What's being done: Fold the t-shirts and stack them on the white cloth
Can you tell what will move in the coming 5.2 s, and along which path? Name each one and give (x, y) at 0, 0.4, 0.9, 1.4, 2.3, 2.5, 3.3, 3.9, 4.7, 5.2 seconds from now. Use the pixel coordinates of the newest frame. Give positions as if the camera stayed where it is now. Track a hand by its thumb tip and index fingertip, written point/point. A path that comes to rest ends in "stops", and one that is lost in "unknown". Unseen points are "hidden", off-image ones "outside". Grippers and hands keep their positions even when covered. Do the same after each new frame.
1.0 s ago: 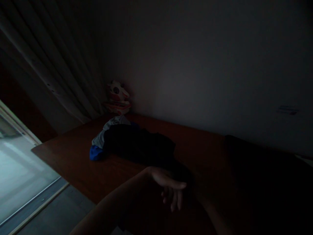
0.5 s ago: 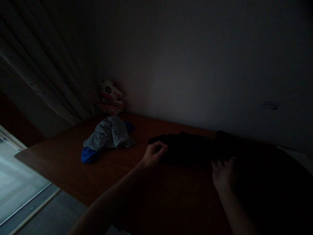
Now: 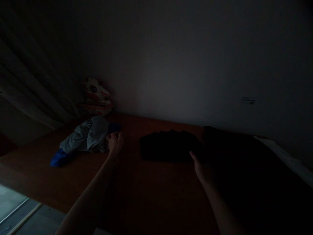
black t-shirt with chest logo: (170, 146) (164, 147) (168, 145) (168, 147) (169, 150) (170, 154) (166, 163) (164, 176) (161, 174) (161, 173)
left hand: (122, 133)/(120, 133) (146, 142)/(142, 142) (135, 131)/(138, 135) (150, 157)/(150, 147) (141, 145)/(142, 141) (131, 133)/(135, 136) (148, 141)/(149, 141) (148, 139)/(144, 145) (146, 148)/(146, 149) (132, 135)/(127, 136)
right hand: (187, 154)/(188, 147) (179, 161)/(178, 150) (201, 160)/(199, 156) unknown

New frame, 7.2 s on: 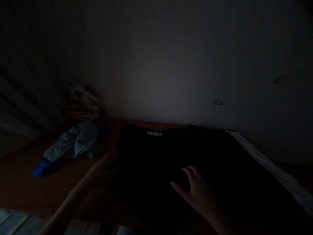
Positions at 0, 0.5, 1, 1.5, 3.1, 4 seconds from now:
black t-shirt with chest logo: (153, 170) (152, 167) (151, 173) (152, 174) (153, 163) (155, 164)
left hand: (119, 165)/(115, 156) (102, 171)/(101, 168) unknown
right hand: (175, 182)/(182, 170) (207, 178)/(203, 172) (200, 186)/(200, 183) (201, 187)/(207, 190) (198, 175)/(199, 174) (222, 170)/(221, 168)

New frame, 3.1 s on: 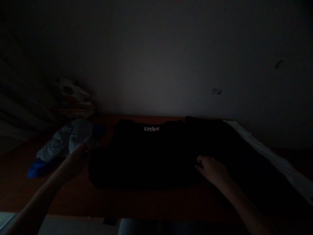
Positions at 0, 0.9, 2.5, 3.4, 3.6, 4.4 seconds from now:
black t-shirt with chest logo: (151, 157) (153, 158) (157, 159) (158, 151) stops
left hand: (94, 153)/(89, 153) (96, 155)/(96, 153) unknown
right hand: (196, 165)/(197, 165) (219, 159)/(218, 158) (214, 159)/(219, 159) (211, 149)/(210, 153) (207, 151)/(205, 155) (207, 154)/(205, 158)

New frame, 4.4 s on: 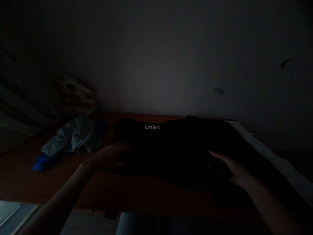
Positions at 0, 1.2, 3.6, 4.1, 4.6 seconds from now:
black t-shirt with chest logo: (159, 150) (158, 150) (154, 161) (153, 166) (155, 166)
left hand: (125, 160)/(131, 151) (109, 159)/(117, 154) (114, 155)/(112, 141) (104, 154)/(106, 148) (122, 163)/(123, 159)
right hand: (207, 152)/(205, 156) (210, 154)/(207, 157) (200, 164)/(201, 158) (205, 171)/(202, 165) (202, 170)/(204, 169)

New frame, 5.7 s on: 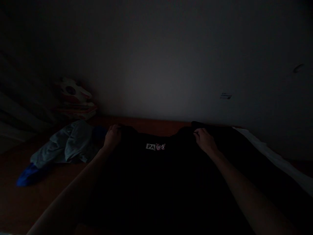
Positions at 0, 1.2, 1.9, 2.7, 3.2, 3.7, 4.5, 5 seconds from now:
black t-shirt with chest logo: (156, 180) (163, 186) (163, 177) (157, 182) (161, 182) (160, 183) (157, 182) (153, 180)
left hand: (120, 131)/(121, 129) (131, 142)/(131, 141) (136, 124)/(138, 121) (132, 150)/(125, 143) (162, 151)/(160, 142) (163, 154)/(159, 141) unknown
right hand: (196, 134)/(194, 135) (203, 152)/(199, 152) (191, 137)/(190, 131) (188, 145)/(190, 142) (206, 137)/(212, 138) (207, 148)/(210, 147) (195, 170)/(197, 162) (169, 149)/(171, 147)

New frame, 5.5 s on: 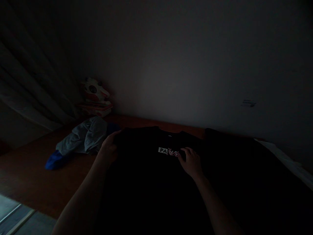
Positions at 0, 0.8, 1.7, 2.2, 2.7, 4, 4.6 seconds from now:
right hand: (179, 154)/(181, 150) (172, 150)/(172, 150) (160, 144)/(163, 140) (160, 145)/(160, 143) (159, 146)/(159, 143) (166, 141)/(166, 141) (170, 137)/(172, 133)

